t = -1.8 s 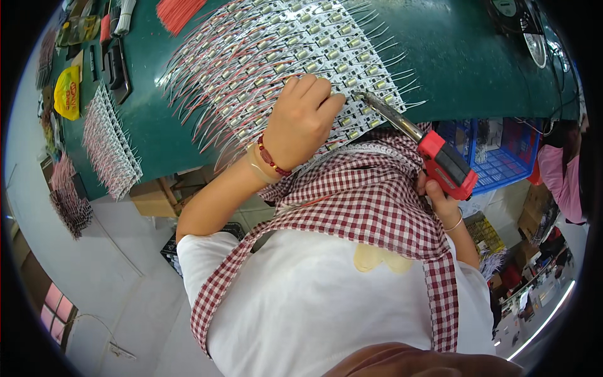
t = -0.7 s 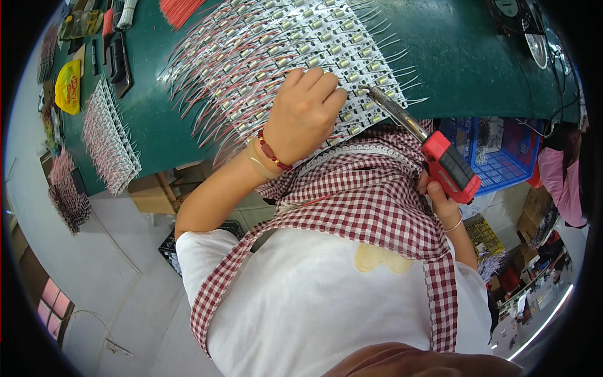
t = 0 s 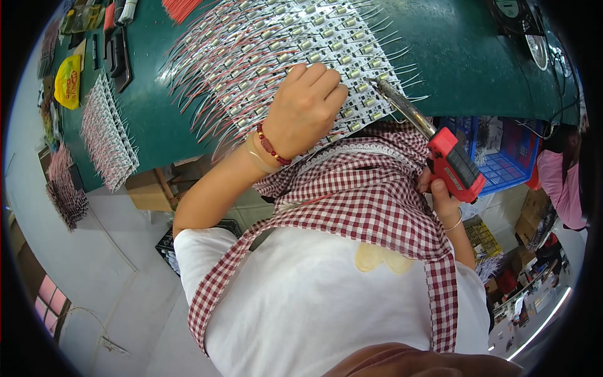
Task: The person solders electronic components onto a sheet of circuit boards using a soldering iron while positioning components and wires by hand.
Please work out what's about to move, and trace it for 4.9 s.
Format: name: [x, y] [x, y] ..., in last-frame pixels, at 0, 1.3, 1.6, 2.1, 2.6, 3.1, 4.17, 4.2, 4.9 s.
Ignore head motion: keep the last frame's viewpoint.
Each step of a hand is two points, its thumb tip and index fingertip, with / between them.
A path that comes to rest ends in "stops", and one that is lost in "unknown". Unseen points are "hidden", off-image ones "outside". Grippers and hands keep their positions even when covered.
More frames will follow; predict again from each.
red soldering gun: [446, 153] [440, 163] [446, 168] [438, 172] [437, 176] [438, 171] [537, 164] [548, 168] [574, 127]
left hand: [332, 98]/[343, 92] [339, 109]/[351, 104] [344, 114]/[350, 110] [350, 114]/[352, 111] [351, 113]/[352, 111] [351, 113]/[351, 110] [346, 116]/[348, 111] [346, 116]/[348, 112] [220, 112]/[214, 111]
right hand: [432, 182]/[427, 163] [425, 191]/[422, 181] [433, 197]/[427, 179] [430, 199]/[423, 189] [426, 202]/[422, 191] [426, 198]/[422, 192] [521, 181]/[514, 149] [535, 179]/[529, 148] [564, 114]/[563, 112]

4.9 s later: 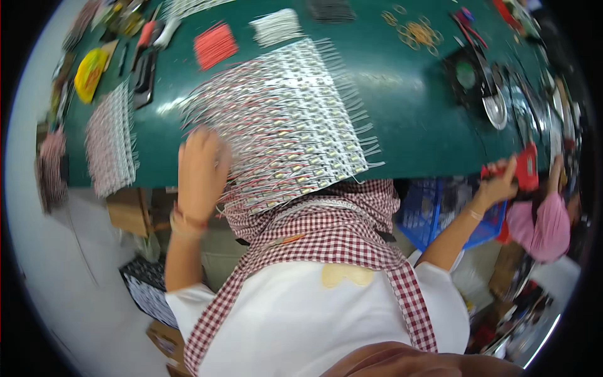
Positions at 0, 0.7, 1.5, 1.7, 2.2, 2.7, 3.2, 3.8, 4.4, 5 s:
red soldering gun: [526, 162] [530, 169] [530, 160] [529, 161] [526, 143] [522, 137] [518, 132] [510, 131] [499, 117] [489, 114]
small bunch of white wires: hidden hidden hidden [276, 28] [255, 34] [246, 37] [278, 49] [287, 63] stops
left hand: [224, 152]/[221, 150] [288, 42]/[284, 38] [283, 42]/[286, 38] [271, 34]/[279, 25] [253, 31]/[261, 33] [243, 34]/[252, 32] [275, 45]/[277, 42] [283, 62]/[281, 60] [280, 63]/[281, 59] [278, 66]/[281, 63]
right hand: [514, 155]/[514, 154] [514, 170]/[515, 157] [514, 163]/[512, 147] [513, 164]/[513, 149] [507, 149]/[506, 133] [503, 144]/[501, 128] [501, 142]/[495, 122] [492, 142]/[486, 122] [481, 131]/[474, 112] [471, 127]/[466, 109]

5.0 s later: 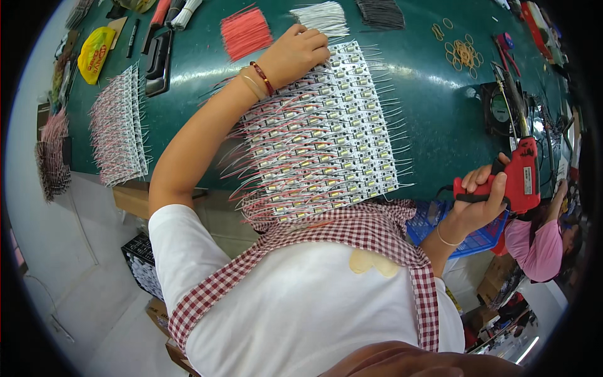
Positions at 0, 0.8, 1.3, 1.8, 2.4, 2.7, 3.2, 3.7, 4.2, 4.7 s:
red soldering gun: [521, 166] [452, 105] [395, 82] [393, 82] [395, 81] [392, 83] [407, 81] [414, 88] [402, 98] [402, 98]
left hand: [321, 61]/[325, 58] [306, 56]/[318, 52] [306, 61]/[318, 56] [307, 62]/[319, 55] [309, 61]/[320, 54] [308, 62]/[319, 55] [308, 62]/[319, 56] [311, 61]/[318, 57] [309, 71]/[322, 66] [309, 72]/[324, 65]
right hand: [503, 173]/[502, 152] [441, 131]/[436, 116] [383, 107]/[387, 113] [382, 109]/[388, 115] [385, 107]/[389, 112] [380, 108]/[386, 114] [394, 107]/[398, 111] [400, 116]/[404, 120] [388, 126]/[394, 126] [388, 126]/[393, 128]

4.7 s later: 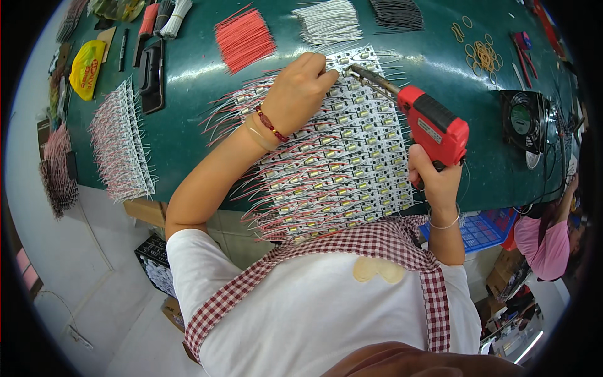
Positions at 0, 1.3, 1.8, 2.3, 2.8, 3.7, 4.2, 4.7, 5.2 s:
red soldering gun: [424, 115] [426, 113] [429, 124] [423, 132] [422, 133] [419, 135] [445, 143] [432, 150] [424, 151]
left hand: [321, 83]/[337, 75] [318, 85]/[333, 75] [324, 95]/[340, 85] [324, 97]/[337, 89] [324, 96]/[339, 88] [324, 95]/[338, 88] [326, 92]/[336, 88] [329, 108]/[341, 100] [330, 109]/[343, 101]
right hand: [407, 148]/[413, 148] [410, 146]/[414, 145] [414, 156]/[417, 150] [407, 163]/[414, 156] [408, 164]/[414, 158] [404, 166]/[410, 163] [429, 171]/[429, 150] [417, 181]/[419, 169] [412, 177]/[411, 171]

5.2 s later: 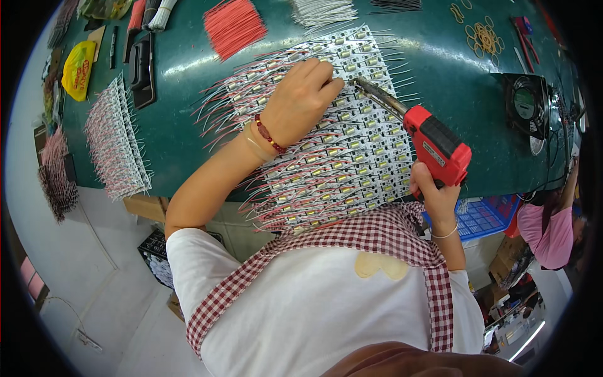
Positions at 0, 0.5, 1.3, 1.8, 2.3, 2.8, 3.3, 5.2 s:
red soldering gun: [428, 135] [420, 142] [429, 138] [439, 138] [428, 136] [471, 145] [553, 204] [428, 160]
left hand: [326, 92]/[340, 84] [326, 92]/[341, 84] [328, 91]/[340, 85] [328, 92]/[341, 83] [329, 92]/[340, 84] [330, 93]/[340, 84] [324, 87]/[338, 81] [335, 109]/[349, 98]
right hand: [415, 162]/[414, 156] [405, 170]/[414, 166] [408, 172]/[417, 163] [418, 169]/[424, 154] [416, 164]/[412, 161] [448, 168]/[443, 146] [545, 194]/[544, 188] [404, 189]/[410, 180]

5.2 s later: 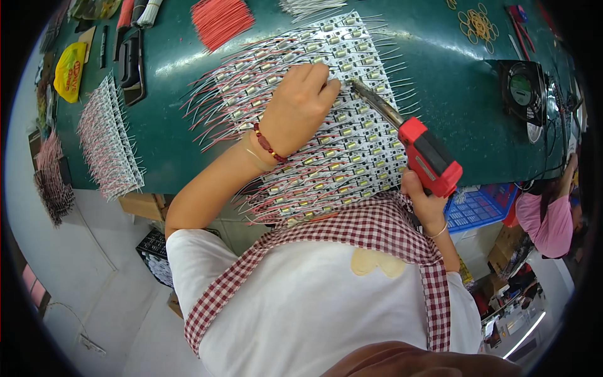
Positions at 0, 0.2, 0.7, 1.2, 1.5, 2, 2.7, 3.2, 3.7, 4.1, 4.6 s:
red soldering gun: [422, 147] [423, 146] [431, 157] [420, 163] [426, 163] [437, 164] [427, 174] [426, 177] [431, 184] [423, 186] [418, 187]
left hand: [323, 96]/[337, 84] [324, 96]/[339, 84] [327, 104]/[343, 97] [328, 107]/[343, 99] [328, 106]/[343, 98] [326, 105]/[341, 99] [331, 122]/[345, 112] [334, 123]/[349, 112] [339, 132]/[355, 124] stops
right hand: [397, 177]/[403, 168] [400, 176]/[405, 168] [414, 179]/[412, 179] [404, 185]/[406, 186] [408, 186]/[407, 186] [416, 191]/[419, 163] [410, 201]/[410, 181] [407, 199]/[406, 201] [412, 208]/[413, 188] [402, 210]/[403, 202] [398, 208]/[400, 198]

